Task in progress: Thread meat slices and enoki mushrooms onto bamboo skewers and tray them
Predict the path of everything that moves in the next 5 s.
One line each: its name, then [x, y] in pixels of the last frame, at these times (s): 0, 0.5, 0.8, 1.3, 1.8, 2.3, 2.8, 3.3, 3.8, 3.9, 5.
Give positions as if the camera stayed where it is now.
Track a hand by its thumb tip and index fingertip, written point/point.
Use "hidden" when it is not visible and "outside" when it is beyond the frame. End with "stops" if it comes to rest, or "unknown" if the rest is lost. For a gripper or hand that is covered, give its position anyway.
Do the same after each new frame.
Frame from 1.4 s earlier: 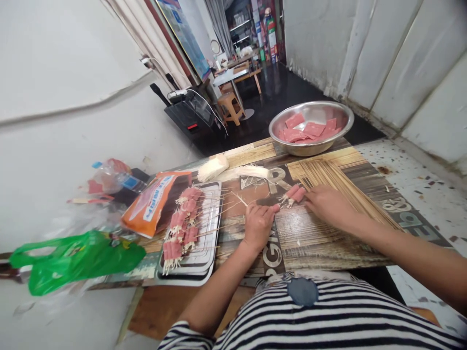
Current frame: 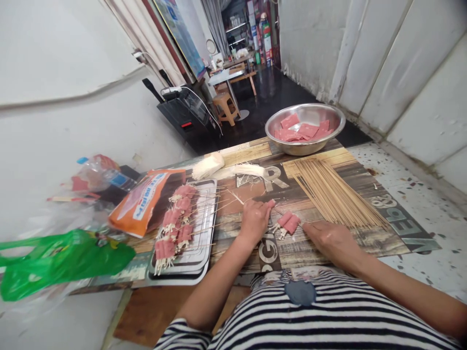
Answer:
skewer with meat and enoki rolls: [289, 223] [287, 221] [286, 221] [279, 214] [277, 209] stops
bamboo skewer: hidden hidden hidden hidden hidden hidden [322, 201] [321, 243] [313, 241] [313, 240] [305, 236]
left hand: [271, 207]/[271, 209] [271, 206]/[271, 209] [272, 206]/[271, 210] [271, 207]/[274, 205] [281, 213]/[274, 203] [278, 215]/[273, 204] stops
right hand: [313, 231]/[311, 235] [310, 230]/[307, 233] [309, 230]/[305, 233] [300, 220]/[295, 221] [296, 215]/[296, 215] [313, 193]/[317, 197] [330, 212]/[324, 208] [354, 263]/[331, 251] [352, 261]/[328, 251] [352, 261]/[328, 251] [341, 256]/[316, 245]

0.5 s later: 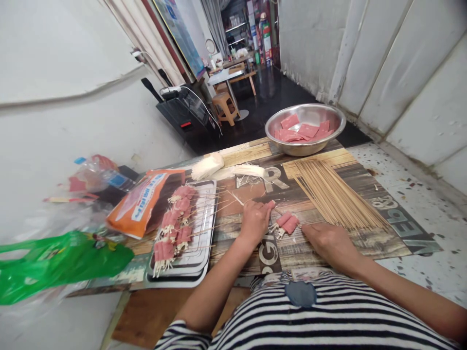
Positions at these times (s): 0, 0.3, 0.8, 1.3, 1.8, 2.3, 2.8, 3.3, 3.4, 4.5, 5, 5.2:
skewer with meat and enoki rolls: [287, 223] [286, 222] [280, 215] [278, 211] stops
bamboo skewer: hidden hidden hidden hidden hidden [323, 202] [322, 244] [314, 242] [314, 241] [305, 237] [302, 235] [301, 234]
left hand: [272, 207]/[271, 210] [272, 207]/[271, 211] [271, 208]/[274, 206] [281, 214]/[274, 204] [279, 216]/[273, 205] stops
right hand: [311, 231]/[307, 235] [309, 231]/[306, 234] [301, 222]/[296, 222] [296, 216]/[297, 216] [314, 194]/[317, 198] [331, 213]/[325, 209] [355, 265]/[332, 253] [353, 263]/[328, 252] [353, 263]/[328, 253] [341, 258]/[317, 247] unknown

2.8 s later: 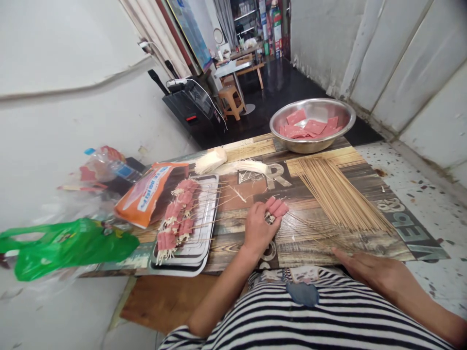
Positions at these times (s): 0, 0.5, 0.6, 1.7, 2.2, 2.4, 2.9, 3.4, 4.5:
bamboo skewer: [321, 244] [313, 241] [313, 240] [305, 236] [302, 233] [301, 232] [298, 229] [296, 226] [291, 223]
left hand: [277, 216]/[272, 210] [276, 216]/[272, 208] [276, 216]/[272, 207] [276, 216]/[277, 209] [276, 216]/[277, 207] [276, 216]/[277, 207] [276, 216]/[278, 205] [276, 216]/[280, 202] [277, 215]/[278, 200]
right hand: [354, 267]/[331, 253] [352, 264]/[327, 252] [352, 264]/[327, 253] [340, 258]/[316, 246] unknown

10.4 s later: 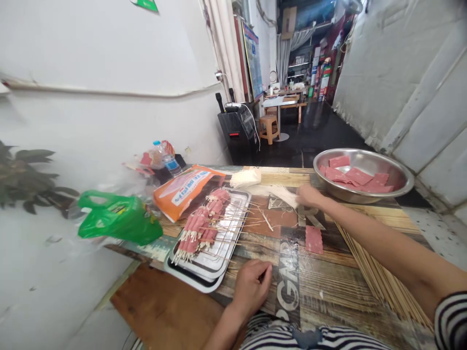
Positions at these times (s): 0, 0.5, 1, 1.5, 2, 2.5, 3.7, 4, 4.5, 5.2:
small bunch of enoki mushrooms: hidden hidden hidden hidden [294, 235] [281, 234] [298, 265] [292, 261] [291, 246] [289, 244]
left hand: [270, 267]/[276, 271] [282, 263]/[286, 267] [293, 208]/[295, 202] [306, 211]/[306, 199] [296, 238]/[304, 243] [279, 236]/[283, 235] [310, 249]/[311, 265] [305, 253]/[305, 261] [294, 244]/[297, 252] [294, 243]/[297, 253]
right hand: [299, 199]/[298, 198] [296, 198]/[295, 196] [295, 191]/[297, 196] [310, 207]/[313, 209] [282, 218]/[295, 228] [293, 226]/[293, 227] [306, 256]/[307, 267] [298, 255]/[299, 261] [299, 197]/[300, 201] [298, 199]/[298, 200]

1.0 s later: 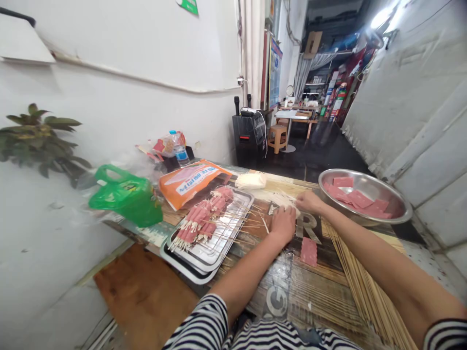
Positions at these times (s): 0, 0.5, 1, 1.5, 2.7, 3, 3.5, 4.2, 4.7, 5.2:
small bunch of enoki mushrooms: hidden hidden [293, 242] [278, 240] [293, 271] [287, 266] [288, 253] stops
left hand: [293, 218]/[295, 213] [307, 223]/[308, 211] [294, 246]/[301, 252] [278, 241]/[281, 242] [308, 258]/[305, 274] [302, 260]/[300, 270] [292, 251]/[293, 261] stops
right hand: [297, 202]/[298, 207] [311, 219]/[313, 222] [284, 224]/[295, 236] [291, 235]/[290, 237] [303, 264]/[301, 275] [295, 261]/[294, 268] [300, 208]/[300, 212] [299, 210]/[298, 212] [296, 210]/[297, 212] [295, 208]/[295, 209]

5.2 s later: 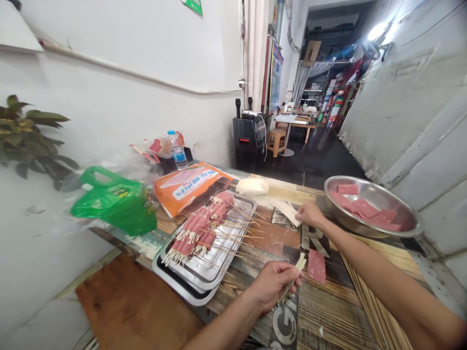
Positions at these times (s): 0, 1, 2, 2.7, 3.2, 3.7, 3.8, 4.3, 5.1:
small bunch of enoki mushrooms: [297, 269] [296, 266] [330, 279] hidden hidden [342, 254] [345, 251] [336, 247] [336, 253]
left hand: [303, 270]/[301, 282] [302, 264]/[301, 275] [352, 279]/[338, 287] [334, 269]/[331, 281] [331, 270]/[327, 277] [326, 250]/[328, 246] [326, 256]/[328, 256] [342, 263]/[336, 264] [330, 251]/[326, 258]
right hand: [299, 215]/[299, 216] [315, 211]/[315, 214] [340, 270]/[336, 273] [335, 271]/[338, 274] [337, 269]/[336, 276] [342, 261]/[357, 271] [345, 257]/[351, 267] [338, 252]/[342, 263] [333, 261]/[345, 271]

